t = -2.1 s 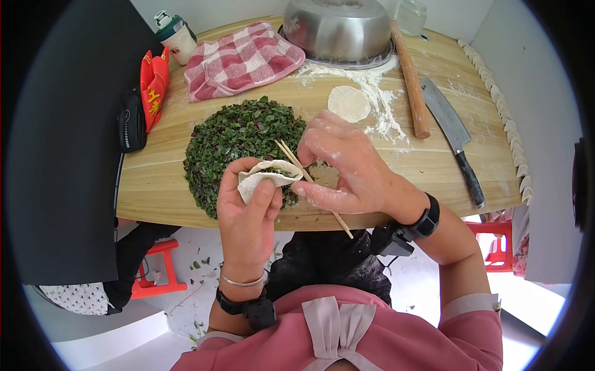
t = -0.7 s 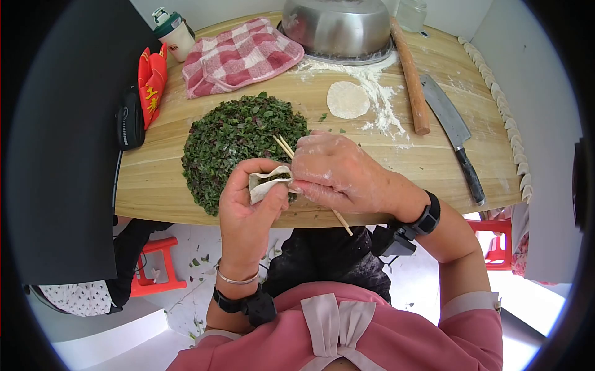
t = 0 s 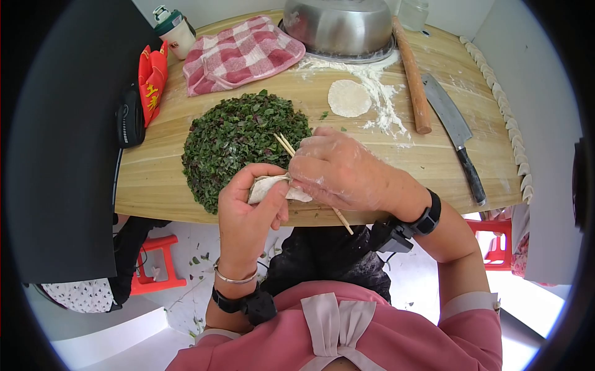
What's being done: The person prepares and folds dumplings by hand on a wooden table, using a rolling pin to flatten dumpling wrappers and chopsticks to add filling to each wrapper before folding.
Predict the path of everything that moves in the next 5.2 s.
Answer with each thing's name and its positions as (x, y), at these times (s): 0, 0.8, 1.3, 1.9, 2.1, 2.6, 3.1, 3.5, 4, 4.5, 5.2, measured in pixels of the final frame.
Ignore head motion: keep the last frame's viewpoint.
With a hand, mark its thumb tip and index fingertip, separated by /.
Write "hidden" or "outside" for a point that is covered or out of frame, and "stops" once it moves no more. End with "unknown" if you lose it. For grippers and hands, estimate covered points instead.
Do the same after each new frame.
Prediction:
white folded dumpling: (273, 188) (275, 187) (274, 188) (272, 188) (272, 187) (286, 171) (289, 161) (293, 162) (296, 164) (299, 166) (299, 172)
left hand: (283, 185)/(283, 175) (279, 186)/(277, 170) (281, 189)/(282, 171) (279, 187)/(280, 174) (277, 184)/(277, 172) (286, 179)/(274, 156) (283, 186)/(258, 172) (273, 180)/(256, 185) (273, 182)/(262, 186) (283, 189)/(265, 198) (280, 185)/(269, 194)
right hand: (300, 189)/(302, 178) (296, 195)/(301, 183) (292, 197)/(301, 182) (301, 194)/(302, 183) (305, 190)/(301, 180) (291, 189)/(280, 158) (295, 178)/(284, 161) (301, 178)/(291, 158) (301, 179)/(291, 161) (299, 180)/(292, 164) (299, 187)/(291, 169)

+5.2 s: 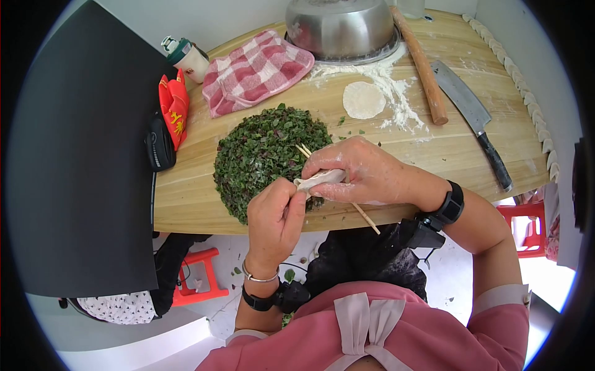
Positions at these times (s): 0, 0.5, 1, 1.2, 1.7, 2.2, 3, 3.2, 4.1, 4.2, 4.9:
white folded dumpling: (319, 180) (319, 184) (317, 186) (318, 186) (318, 191) (321, 189) (317, 184) (316, 185) (318, 184) (318, 184) (312, 190)
left hand: (303, 194)/(294, 203) (312, 201)/(288, 206) (306, 197)/(293, 205) (307, 198)/(295, 205) (317, 203)/(291, 206) (309, 200)/(298, 206) (325, 202)/(296, 212) (329, 206)/(291, 213) (312, 198)/(295, 205) (310, 198)/(296, 206) (323, 204)/(292, 210)

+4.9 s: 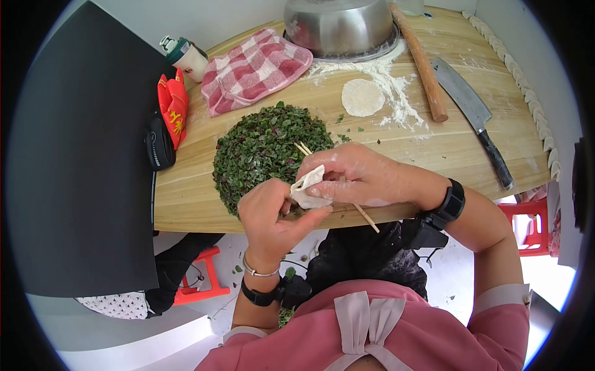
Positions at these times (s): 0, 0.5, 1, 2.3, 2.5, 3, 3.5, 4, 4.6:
white folded dumpling: (310, 188) (309, 178) (296, 192) (290, 183) (291, 179) (300, 200) (311, 194) (312, 203) (327, 218)
left hand: (321, 203)/(289, 209) (310, 191)/(294, 157) (292, 193)/(290, 176) (291, 180)/(292, 167) (291, 181)/(286, 164) (312, 207)/(306, 184) (308, 194)/(310, 180) (308, 192)/(315, 182) (327, 203)/(333, 193)
right hand: (316, 194)/(305, 187) (315, 183)/(309, 169) (317, 192)/(329, 180) (312, 180)/(323, 175) (314, 182)/(327, 175) (316, 202)/(330, 191) (318, 168)/(334, 176) (316, 176)/(329, 172) (313, 189)/(326, 181)

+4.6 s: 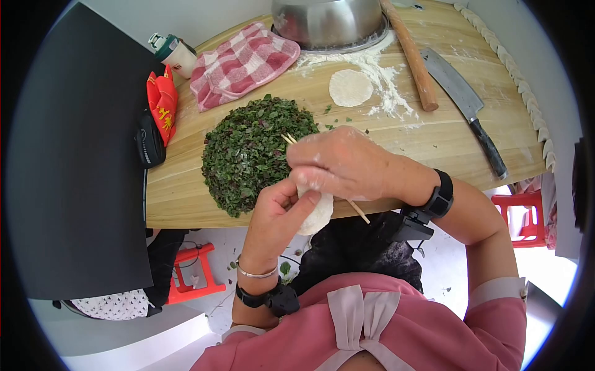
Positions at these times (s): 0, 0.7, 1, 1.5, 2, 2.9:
white folded dumpling: (314, 209) (289, 200) (267, 199) (259, 192) (277, 200) (295, 179)
left hand: (314, 193)/(321, 184) (299, 182)/(299, 170) (288, 186)/(288, 169) (269, 185)/(269, 168) (289, 184)/(295, 180) (286, 181)/(286, 161)
right hand: (298, 179)/(312, 171) (302, 169)/(309, 164) (299, 191)/(300, 179) (297, 189)/(305, 175) (298, 176)/(310, 174) (297, 169)/(312, 165)

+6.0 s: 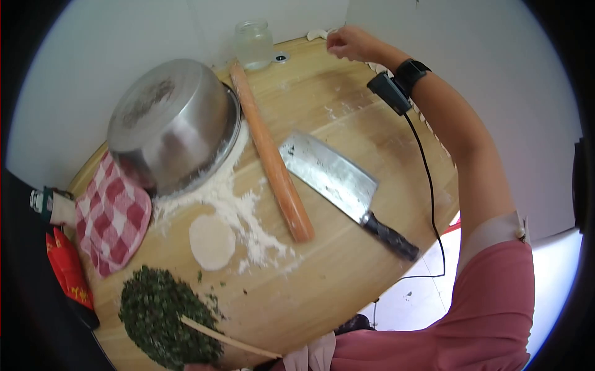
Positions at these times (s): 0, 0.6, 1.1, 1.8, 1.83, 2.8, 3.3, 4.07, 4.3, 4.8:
round white dumpling wrapper: (212, 242) (212, 242) (196, 278) (136, 357) (138, 358) (177, 354) (186, 349) (170, 359) (169, 365) outside
pinch of chopped green filling: hidden hidden hidden hidden hidden (179, 318) (185, 356) (173, 363) (170, 368) hidden

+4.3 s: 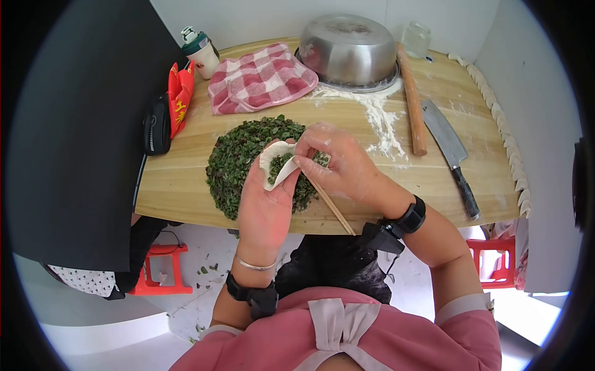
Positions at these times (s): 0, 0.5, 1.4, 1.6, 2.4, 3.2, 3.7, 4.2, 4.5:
round white dumpling wrapper: (280, 164) (279, 171) (279, 181) (262, 183) (263, 185) (267, 188) (271, 192) stops
left hand: (267, 165)/(278, 142) (279, 176)/(272, 150) (280, 185)/(275, 165) (258, 182)/(255, 165) (261, 183)/(256, 167) (270, 187)/(267, 171) (277, 192)/(275, 178) (274, 190)/(273, 178) (277, 194)/(276, 181)
right hand: (302, 162)/(305, 157) (301, 167)/(301, 149) (294, 182)/(302, 160) (293, 191)/(305, 168) (291, 187)/(300, 179) (291, 196)/(308, 185) (287, 201)/(305, 189) (287, 200)/(304, 190) (291, 199)/(311, 187)

